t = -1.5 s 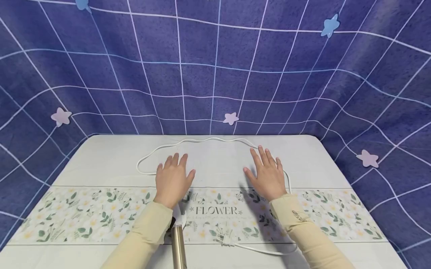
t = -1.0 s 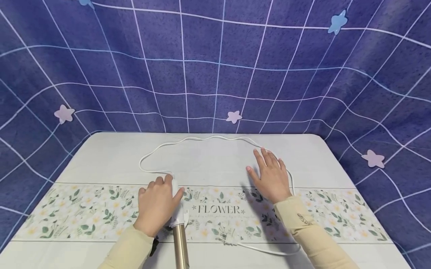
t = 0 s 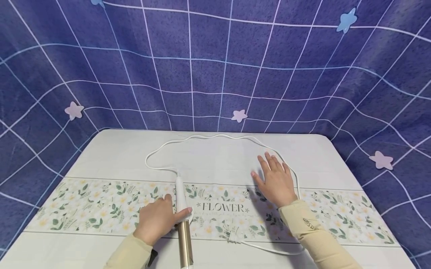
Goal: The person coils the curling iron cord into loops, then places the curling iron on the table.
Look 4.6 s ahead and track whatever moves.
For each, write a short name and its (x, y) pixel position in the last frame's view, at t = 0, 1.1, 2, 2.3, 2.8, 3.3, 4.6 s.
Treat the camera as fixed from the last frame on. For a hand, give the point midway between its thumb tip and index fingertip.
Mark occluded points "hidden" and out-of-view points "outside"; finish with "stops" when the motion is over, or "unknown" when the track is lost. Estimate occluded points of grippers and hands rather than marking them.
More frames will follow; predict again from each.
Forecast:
white and gold curling iron with cord: (182, 219) (181, 219) (173, 207) (172, 206) (171, 206) (168, 204) (179, 189)
left hand: (174, 204) (176, 222) (167, 206) (164, 208) (164, 213) (165, 208) (178, 190)
right hand: (252, 164) (250, 171) (249, 175) (248, 177) (246, 181) (247, 180) (245, 176)

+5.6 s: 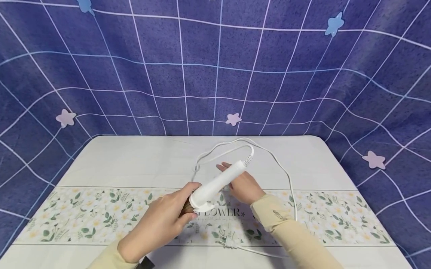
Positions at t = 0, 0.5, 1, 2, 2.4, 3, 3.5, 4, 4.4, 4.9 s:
white and gold curling iron with cord: (197, 200) (202, 196) (195, 181) (187, 170) (186, 169) (189, 166) (192, 169) (196, 176) (199, 180) (205, 185)
left hand: (196, 202) (201, 199) (193, 184) (185, 172) (182, 172) (183, 168) (186, 170) (189, 175) (192, 176) (198, 179)
right hand: (218, 175) (200, 170) (208, 176) (241, 170) (247, 172) (249, 169) (252, 163) (257, 151) (252, 139) (250, 128)

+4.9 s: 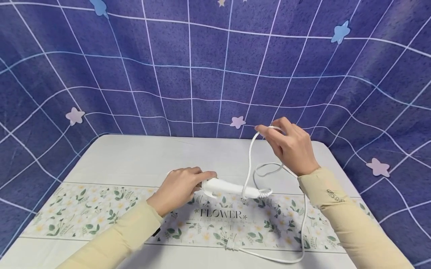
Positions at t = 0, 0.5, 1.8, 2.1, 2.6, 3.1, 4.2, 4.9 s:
white and gold curling iron with cord: (209, 185) (209, 178) (201, 154) (200, 154) (200, 157) (205, 163) (212, 168) (206, 157)
left hand: (202, 179) (203, 175) (197, 153) (194, 154) (193, 156) (199, 162) (205, 166) (201, 156)
right hand: (256, 130) (260, 137) (245, 169) (246, 173) (242, 179) (236, 161) (249, 146) (242, 159)

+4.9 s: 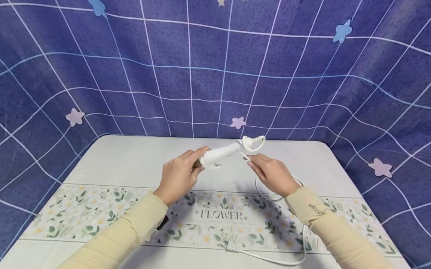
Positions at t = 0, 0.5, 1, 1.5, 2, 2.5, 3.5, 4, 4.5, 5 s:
white and gold curling iron with cord: (207, 159) (202, 155) (197, 154) (193, 154) (197, 161) (203, 167) (210, 174) (208, 165) (207, 163) (204, 165)
left hand: (202, 158) (196, 153) (190, 154) (185, 154) (188, 159) (192, 167) (203, 171) (201, 164) (198, 161) (195, 163)
right hand: (243, 161) (241, 174) (242, 193) (243, 185) (246, 167) (232, 162) (240, 148) (233, 169) (230, 179) (237, 180)

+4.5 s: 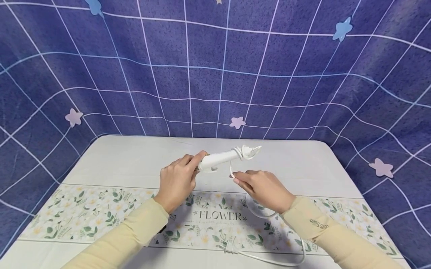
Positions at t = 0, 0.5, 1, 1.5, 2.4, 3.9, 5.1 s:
white and gold curling iron with cord: (205, 163) (203, 165) (202, 170) (202, 169) (207, 176) (206, 165) (197, 156)
left hand: (197, 161) (194, 163) (194, 168) (193, 168) (197, 171) (200, 164) (189, 155)
right hand: (229, 179) (236, 180) (234, 173) (237, 168) (232, 153) (235, 161) (240, 190)

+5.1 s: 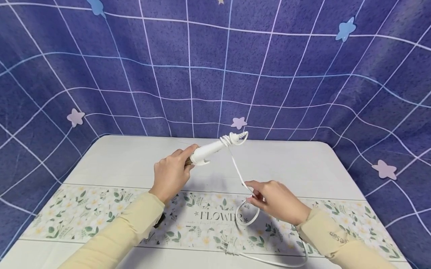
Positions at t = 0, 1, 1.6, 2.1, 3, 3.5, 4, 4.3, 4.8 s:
white and gold curling iron with cord: (198, 156) (204, 165) (209, 171) (212, 173) (214, 173) (212, 172) (213, 173) (212, 169) (209, 163)
left hand: (190, 155) (195, 164) (199, 168) (202, 170) (201, 167) (200, 165) (201, 164) (200, 162) (198, 161)
right hand: (241, 191) (238, 172) (234, 151) (231, 146) (242, 145) (244, 145) (245, 145) (244, 149) (250, 165)

